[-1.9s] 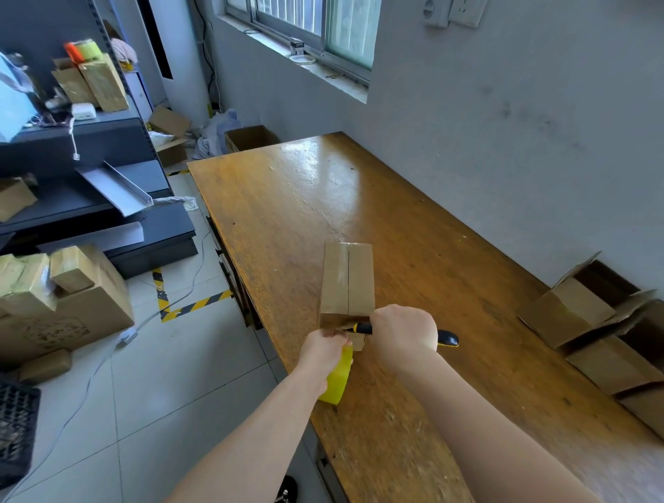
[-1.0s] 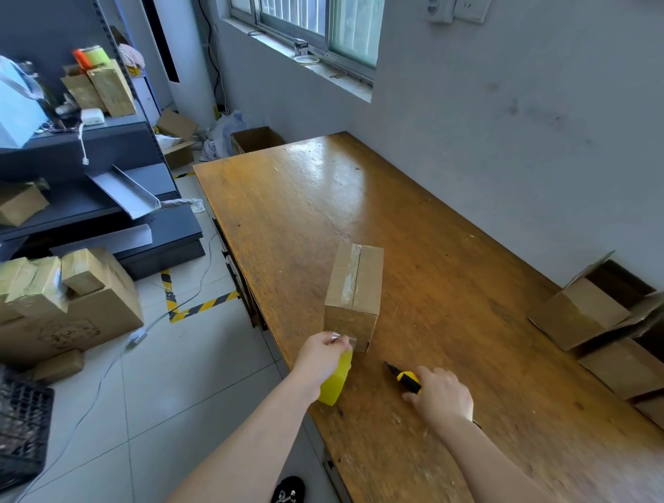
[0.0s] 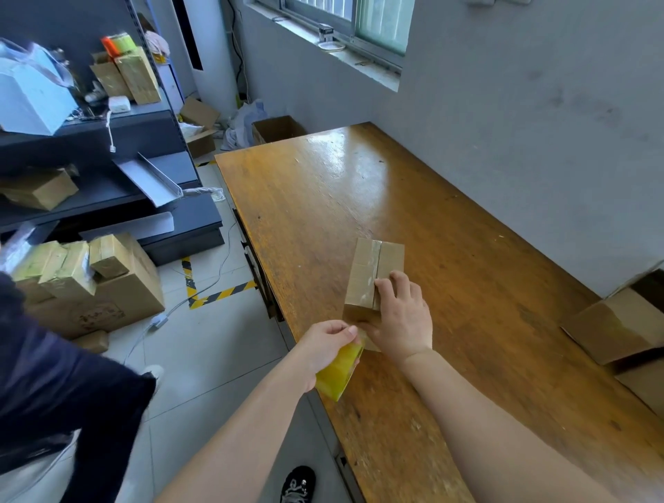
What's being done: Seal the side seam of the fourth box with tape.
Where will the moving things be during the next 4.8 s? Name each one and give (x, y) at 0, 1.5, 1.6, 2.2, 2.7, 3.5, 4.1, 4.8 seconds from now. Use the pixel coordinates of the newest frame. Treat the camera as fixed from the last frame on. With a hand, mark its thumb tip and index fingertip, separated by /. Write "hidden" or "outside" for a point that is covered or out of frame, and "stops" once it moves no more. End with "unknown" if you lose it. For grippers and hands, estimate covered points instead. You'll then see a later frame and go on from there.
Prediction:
yellow tape roll: (339, 370) (410, 316) (414, 309) (415, 283) (399, 287) (390, 284) (391, 283) (442, 308)
left hand: (356, 326)/(361, 341) (404, 258)/(403, 262) (404, 250)/(403, 257) (359, 240)/(361, 246) (332, 286)/(334, 288) (341, 290)/(344, 298) (346, 272)/(347, 276) (352, 269)/(360, 269)
right hand: (359, 321)/(378, 283) (406, 258)/(400, 261) (407, 255)/(402, 253) (400, 253)/(420, 277) (372, 262)/(399, 264) (362, 258)/(385, 270) (360, 250)/(386, 268) (417, 267)/(438, 274)

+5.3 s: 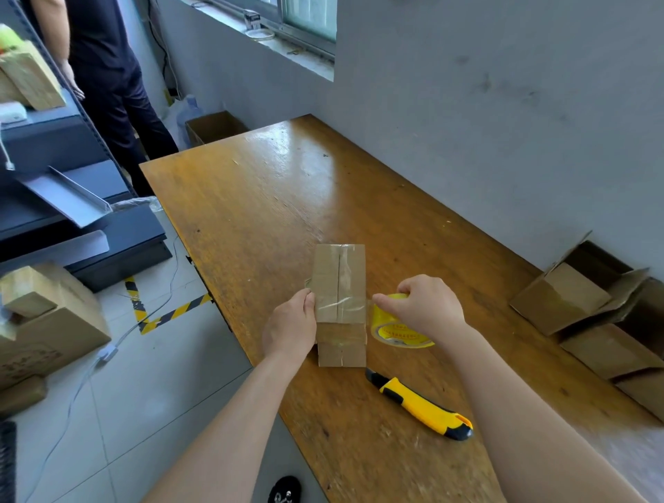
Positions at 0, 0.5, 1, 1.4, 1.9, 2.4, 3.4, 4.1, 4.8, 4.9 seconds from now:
small taped cardboard box: (340, 299) (347, 290) (352, 281) (356, 280) (358, 278) (355, 271) stops
yellow tape roll: (400, 322) (380, 332) (356, 340) (368, 351) (359, 339) (356, 337) (343, 334) (339, 336) (334, 338) (333, 339)
yellow and black utility knife: (421, 407) (421, 407) (421, 407) (421, 407) (421, 407) (421, 407) (411, 327) (393, 302) (408, 366) (407, 366)
left hand: (306, 288)/(310, 289) (329, 283)/(312, 273) (348, 298)/(314, 257) (349, 300)/(318, 256) (351, 306)/(320, 254) (336, 313)/(314, 298) (339, 308)/(330, 304) stops
right hand: (374, 286)/(396, 284) (364, 294)/(379, 307) (350, 315)/(352, 320) (350, 320)/(364, 334) (341, 336)/(351, 324) (335, 338)/(348, 318) (396, 323)/(390, 322) (367, 294)/(364, 297) (376, 364)/(385, 348) (361, 339)/(376, 321)

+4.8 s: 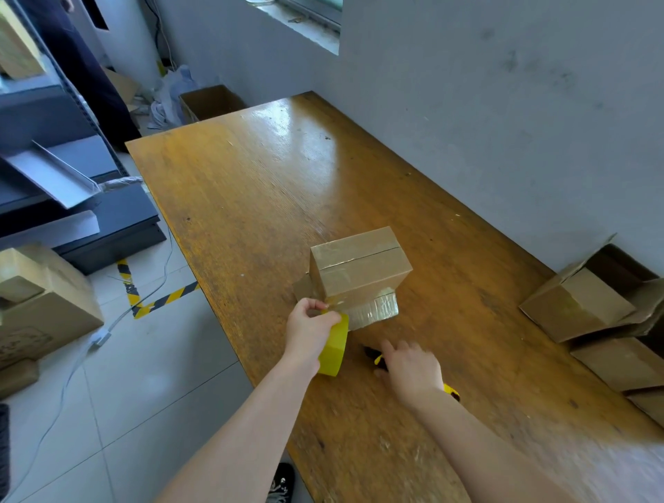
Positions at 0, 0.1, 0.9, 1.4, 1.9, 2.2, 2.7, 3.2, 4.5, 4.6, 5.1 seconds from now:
yellow tape roll: (333, 344) (332, 345) (327, 345) (323, 347) (321, 360) (330, 336) (312, 305) (317, 303) (382, 270) (384, 265) (384, 251)
left hand: (340, 313)/(328, 310) (340, 313)/(329, 310) (326, 308)/(327, 309) (326, 310)/(325, 312) (322, 328)/(322, 324) (325, 304)/(328, 299) (301, 271)/(313, 257) (318, 264)/(333, 261) (359, 237)/(369, 244) (359, 231)/(368, 238) (366, 206)/(374, 212)
right hand: (376, 370)/(386, 352) (362, 345)/(378, 325) (325, 298)/(333, 265) (318, 299)/(337, 270) (332, 289)/(329, 255) (345, 281)/(328, 260) (314, 281)/(310, 262) (328, 256)/(329, 263) (389, 255)/(390, 269) (392, 245)/(390, 259) (387, 218)/(383, 204)

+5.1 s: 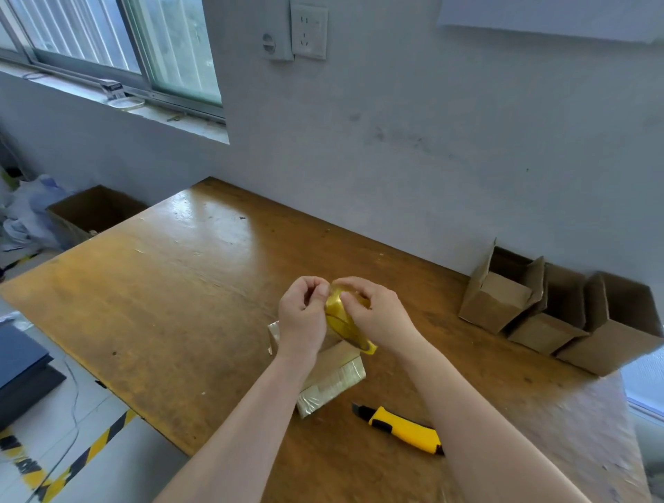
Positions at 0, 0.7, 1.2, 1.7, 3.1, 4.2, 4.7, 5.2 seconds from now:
small taped cardboard box: (324, 358) (323, 363) (314, 341) (320, 337) (320, 337) (321, 337) (325, 336) (339, 336)
yellow tape roll: (350, 322) (395, 344) (374, 370) (372, 340) (349, 350) (343, 352) (338, 353) (361, 350)
left hand: (320, 286)/(330, 290) (284, 344)/(345, 314) (297, 326)/(298, 323) (348, 317)/(341, 313) (279, 340)/(281, 351) (284, 346)/(283, 347) (291, 339)/(300, 347) (300, 334)/(312, 352)
right hand: (342, 291)/(333, 279) (377, 298)/(373, 304) (345, 331)/(343, 339) (333, 302)/(336, 310) (312, 319)/(334, 326) (313, 326)/(337, 339) (307, 327)/(340, 342) (332, 320)/(360, 337)

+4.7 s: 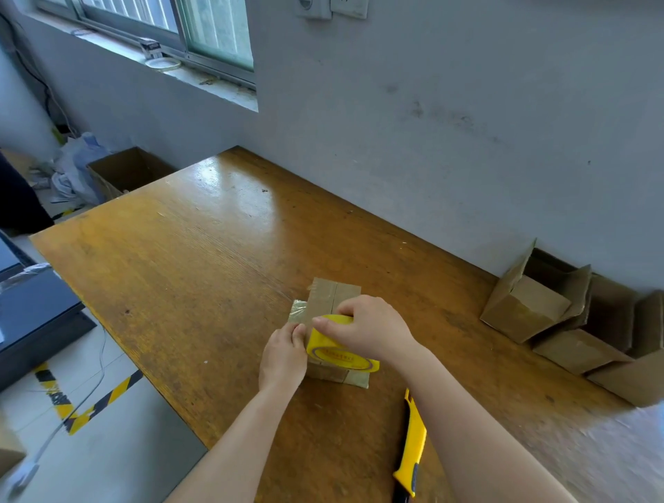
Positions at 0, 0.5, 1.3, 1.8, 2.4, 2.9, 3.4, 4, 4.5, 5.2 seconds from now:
small taped cardboard box: (331, 324) (347, 325) (354, 328) (359, 318) (365, 308) (366, 301) stops
yellow tape roll: (342, 344) (367, 345) (394, 369) (378, 371) (361, 372) (359, 367) (355, 370) (349, 369) (342, 367) (343, 368)
yellow and black utility knife: (412, 446) (412, 446) (412, 446) (412, 446) (412, 446) (412, 446) (412, 446) (412, 446) (405, 449) (413, 364)
left hand: (296, 322)/(305, 331) (307, 318)/(317, 337) (315, 319)/(322, 336) (331, 314)/(312, 301) (346, 311)/(325, 278) (345, 327)/(334, 280) (346, 321)/(337, 277) (347, 341)/(339, 343) (342, 340)/(336, 336) (343, 338)/(337, 334)
right hand: (312, 313)/(346, 333) (340, 309)/(369, 330) (373, 341)/(387, 354) (369, 348)/(377, 363) (353, 349)/(352, 356) (340, 340)/(341, 348) (335, 354)/(338, 359) (352, 371)/(347, 358) (410, 475)/(389, 431) (391, 344)/(395, 367)

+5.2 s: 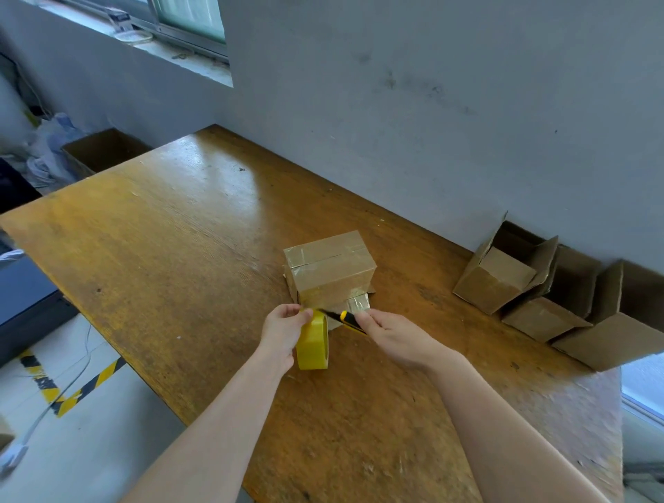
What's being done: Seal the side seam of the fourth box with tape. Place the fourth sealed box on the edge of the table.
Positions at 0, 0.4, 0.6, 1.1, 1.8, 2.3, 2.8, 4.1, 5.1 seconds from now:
small taped cardboard box: (330, 274) (330, 274) (330, 274) (330, 274) (330, 274) (330, 274) (330, 274) (334, 267) (343, 275)
yellow tape roll: (312, 339) (316, 338) (316, 338) (312, 344) (308, 350) (305, 346) (300, 341) (282, 349) (282, 349)
yellow and black utility knife: (371, 329) (365, 306) (360, 300) (357, 297) (383, 325) (376, 360) (372, 354) stops
left hand: (312, 310)/(307, 307) (312, 309)/(303, 307) (313, 310)/(302, 307) (313, 310)/(303, 310) (316, 312)/(312, 311) (313, 316)/(313, 310) (310, 322)/(312, 318) (309, 303)/(312, 255) (306, 307)/(317, 245)
right hand: (354, 312)/(358, 334) (332, 288)/(352, 308) (323, 290)/(348, 308) (332, 294)/(333, 298) (352, 318)/(375, 332) (348, 357)/(363, 345) (321, 323)/(315, 326) (345, 289)/(368, 247) (358, 240)/(370, 268)

